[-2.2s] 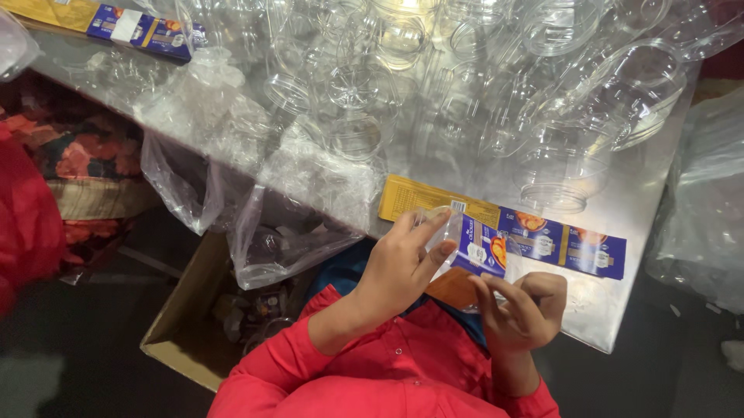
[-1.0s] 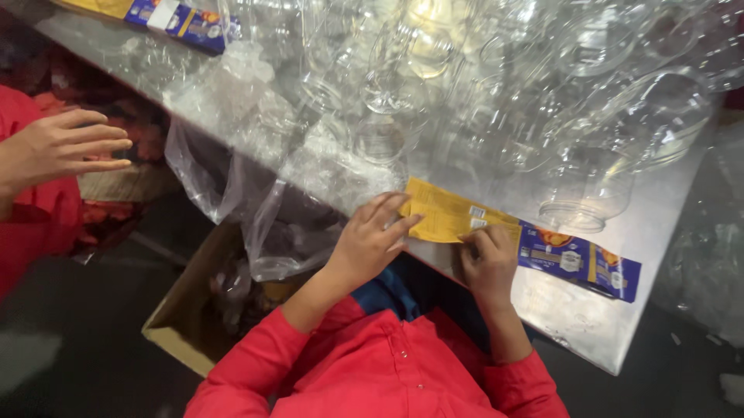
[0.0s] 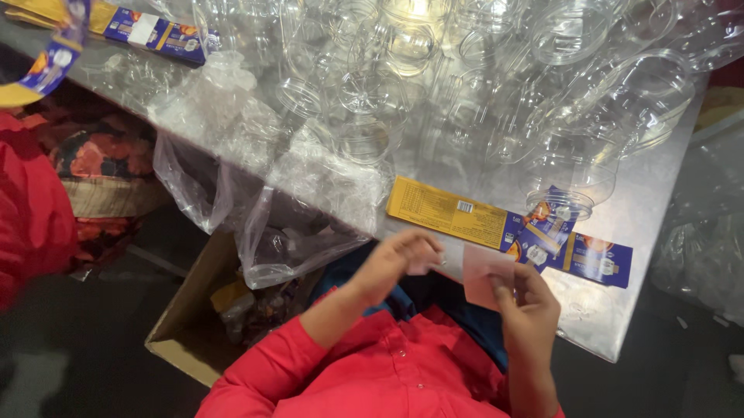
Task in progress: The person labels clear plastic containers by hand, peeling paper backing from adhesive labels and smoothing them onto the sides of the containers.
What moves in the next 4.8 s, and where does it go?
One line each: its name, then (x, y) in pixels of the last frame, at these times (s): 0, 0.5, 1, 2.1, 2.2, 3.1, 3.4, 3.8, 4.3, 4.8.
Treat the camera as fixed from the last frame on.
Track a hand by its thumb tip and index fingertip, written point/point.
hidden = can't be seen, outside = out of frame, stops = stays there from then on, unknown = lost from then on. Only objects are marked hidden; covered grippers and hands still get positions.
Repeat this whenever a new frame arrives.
purple and yellow label: (500, 265) (545, 299) (473, 330) (451, 324) (452, 323) (447, 319) (444, 307) (452, 304) (453, 309) (418, 284)
small white backing strip: hidden hidden hidden hidden hidden hidden (430, 263) (330, 226) hidden hidden
left hand: (425, 249)/(435, 251) (418, 248)/(421, 236) (454, 288)/(453, 268) (442, 275)/(441, 263) (436, 276)/(442, 264) (428, 276)/(429, 266) (428, 279)/(426, 269) (319, 226)/(321, 223) (291, 223)/(292, 207) (414, 278)/(417, 245)
right hand: (493, 284)/(494, 269) (678, 348)/(686, 342) (463, 310)/(465, 285) (446, 282)/(445, 267) (446, 283)/(447, 269) (445, 281)/(443, 272) (444, 283)/(443, 275) (459, 280)/(457, 271) (463, 284)/(456, 273) (443, 287)/(432, 264)

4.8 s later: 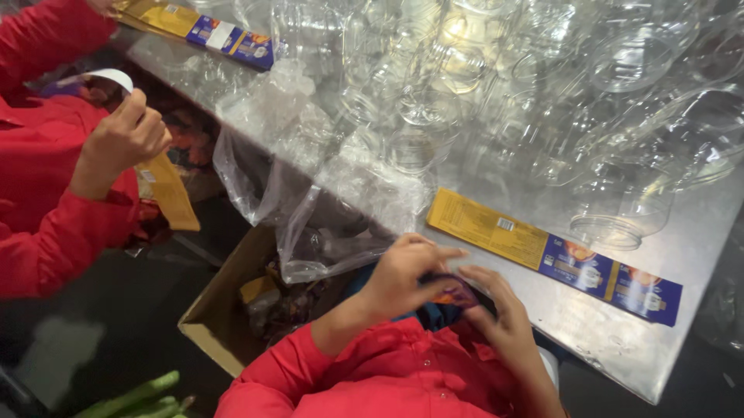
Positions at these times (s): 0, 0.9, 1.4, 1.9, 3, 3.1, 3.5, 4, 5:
purple and yellow label: (456, 296) (659, 361) (461, 339) (462, 333) (522, 276) (519, 274) (524, 277) (311, 294) hidden
clear plastic jar: (421, 128) (466, 311) (465, 338) (461, 336) (518, 269) (513, 274) (518, 277) (305, 276) (299, 289)
purple and yellow label: hidden (564, 252) (564, 252) (564, 252) (564, 252) (564, 252) (564, 252) (555, 258) (532, 293)
left hand: (453, 290)/(459, 257) (421, 304)/(469, 241) (415, 326)/(467, 290) (417, 331)/(463, 282) (506, 294)/(489, 228) (505, 288)/(490, 230) (513, 288)/(497, 232) (337, 248)/(316, 243) (470, 296)/(477, 282)
right hand: (480, 303)/(470, 279) (632, 343)/(614, 337) (483, 356)/(479, 336) (496, 362)/(490, 338) (492, 316)/(515, 311) (500, 310)/(523, 302) (542, 287)/(547, 262) (485, 258)/(490, 240) (477, 308)/(474, 295)

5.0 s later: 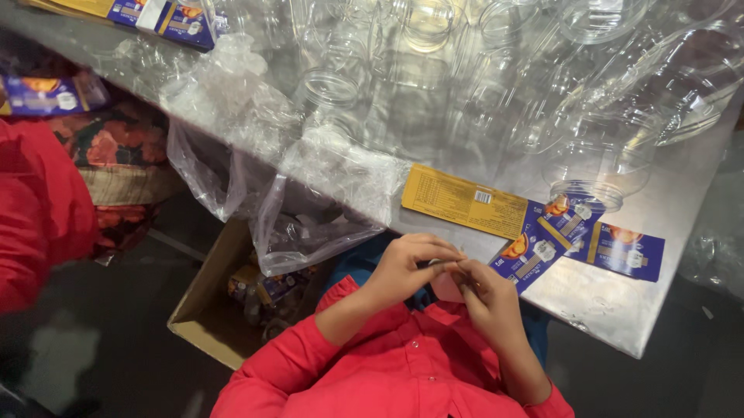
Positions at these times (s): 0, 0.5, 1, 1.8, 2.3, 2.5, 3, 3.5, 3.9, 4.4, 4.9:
purple and yellow label: (511, 265) (489, 279) (551, 275) (490, 299) (452, 307) (437, 308) (472, 331) (526, 332) (632, 317) (431, 333) (442, 319)
clear plastic jar: (335, 58) (335, 58) (335, 58) (335, 58) (335, 58) (335, 58) (335, 58) (335, 58) (398, 210) (434, 333) (436, 324)
small white backing strip: hidden hidden hidden (442, 282) (368, 252) (343, 243) hidden hidden hidden hidden hidden
left hand: (451, 273)/(457, 259) (467, 299)/(478, 273) (421, 255)/(423, 247) (432, 270)/(439, 278) (421, 266)/(402, 270) (346, 221)/(340, 230) (439, 285)/(453, 260) (332, 87)/(326, 71) (342, 190)/(346, 153) (396, 328)/(450, 271) (396, 330)/(451, 265)
right hand: (460, 283)/(456, 271) (479, 335)/(483, 323) (617, 291)/(670, 287) (500, 281)/(497, 267) (443, 302)/(446, 268) (435, 303)/(431, 291) (445, 274)/(439, 254) (521, 309)/(521, 290) (599, 315)/(605, 288) (467, 324)/(456, 304) (475, 314)/(466, 290)

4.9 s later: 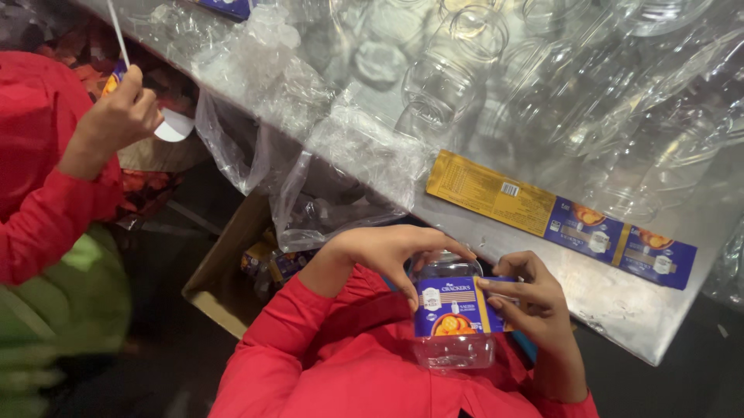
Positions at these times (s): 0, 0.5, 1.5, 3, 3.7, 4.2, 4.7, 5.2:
purple and yellow label: (456, 307) (477, 190) (517, 232) hidden hidden hidden hidden hidden
clear plastic jar: (451, 310) (505, 197) (500, 240) hidden hidden hidden hidden hidden
purple and yellow label: (555, 217) (555, 217) (555, 217) (532, 265) (509, 279) (577, 269) (486, 299) (483, 300)
left hand: (410, 312)/(471, 253) (461, 229)/(442, 137) (502, 243)/(488, 191) (476, 268)/(489, 252) (476, 286)/(492, 274) (443, 247)/(443, 237) (469, 262)/(479, 247) (476, 266)/(483, 245)
right hand: (489, 305)/(483, 280) (478, 281)/(489, 262) (515, 251)/(548, 235) (476, 278)/(481, 271) (507, 342)/(509, 332) (688, 286)/outside (479, 275)/(490, 246) (477, 272)/(485, 247)

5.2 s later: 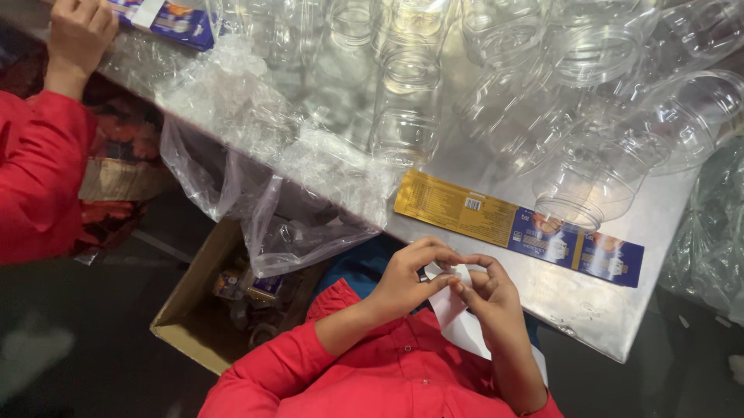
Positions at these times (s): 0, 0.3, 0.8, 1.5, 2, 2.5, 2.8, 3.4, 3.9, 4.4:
purple and yellow label: (463, 316) (462, 314) (478, 307) (472, 259) (606, 339) (521, 324) (430, 342) (431, 310) (447, 218) (492, 244)
clear plastic jar: (406, 118) (406, 118) (406, 118) (406, 118) (383, 190) (430, 319) (432, 331) (433, 317) (475, 234) (490, 239)
left hand: (454, 281)/(459, 260) (453, 280)/(456, 261) (346, 220)/(348, 219) (440, 227)/(434, 185) (365, 157)/(361, 128) (425, 274)/(440, 253) (395, 324)/(446, 265) (394, 317)/(438, 252) (421, 253)/(405, 179) (472, 267)/(452, 208)
right hand: (457, 286)/(463, 260) (458, 286)/(456, 273) (482, 287)/(478, 276) (483, 286)/(488, 266) (565, 309)/(586, 296) (507, 306)/(506, 288) (447, 324)/(445, 309) (467, 307)/(460, 287) (465, 300)/(490, 268) (452, 326)/(474, 302)

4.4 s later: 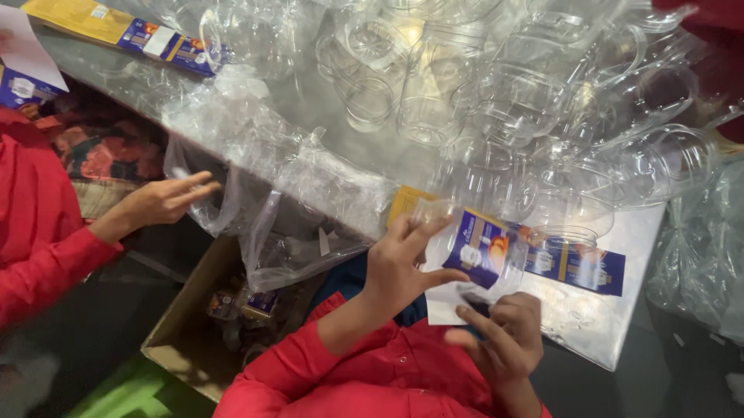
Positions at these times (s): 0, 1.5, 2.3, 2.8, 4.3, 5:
purple and yellow label: (479, 250) (274, 307) stops
clear plastic jar: (479, 247) (274, 310) stops
purple and yellow label: (525, 248) (497, 255) (493, 301) (530, 329) (493, 324) (480, 331)
left hand: (464, 276)/(445, 220) (408, 265)/(419, 234) (432, 271)/(440, 272) (428, 285)/(433, 274) (318, 226)/(323, 220) (308, 234)/(302, 226)
right hand: (445, 334)/(466, 309) (459, 278)/(461, 270) (479, 311)/(469, 301) (660, 405)/(638, 386) (505, 310)/(499, 300) (494, 306)/(487, 290)

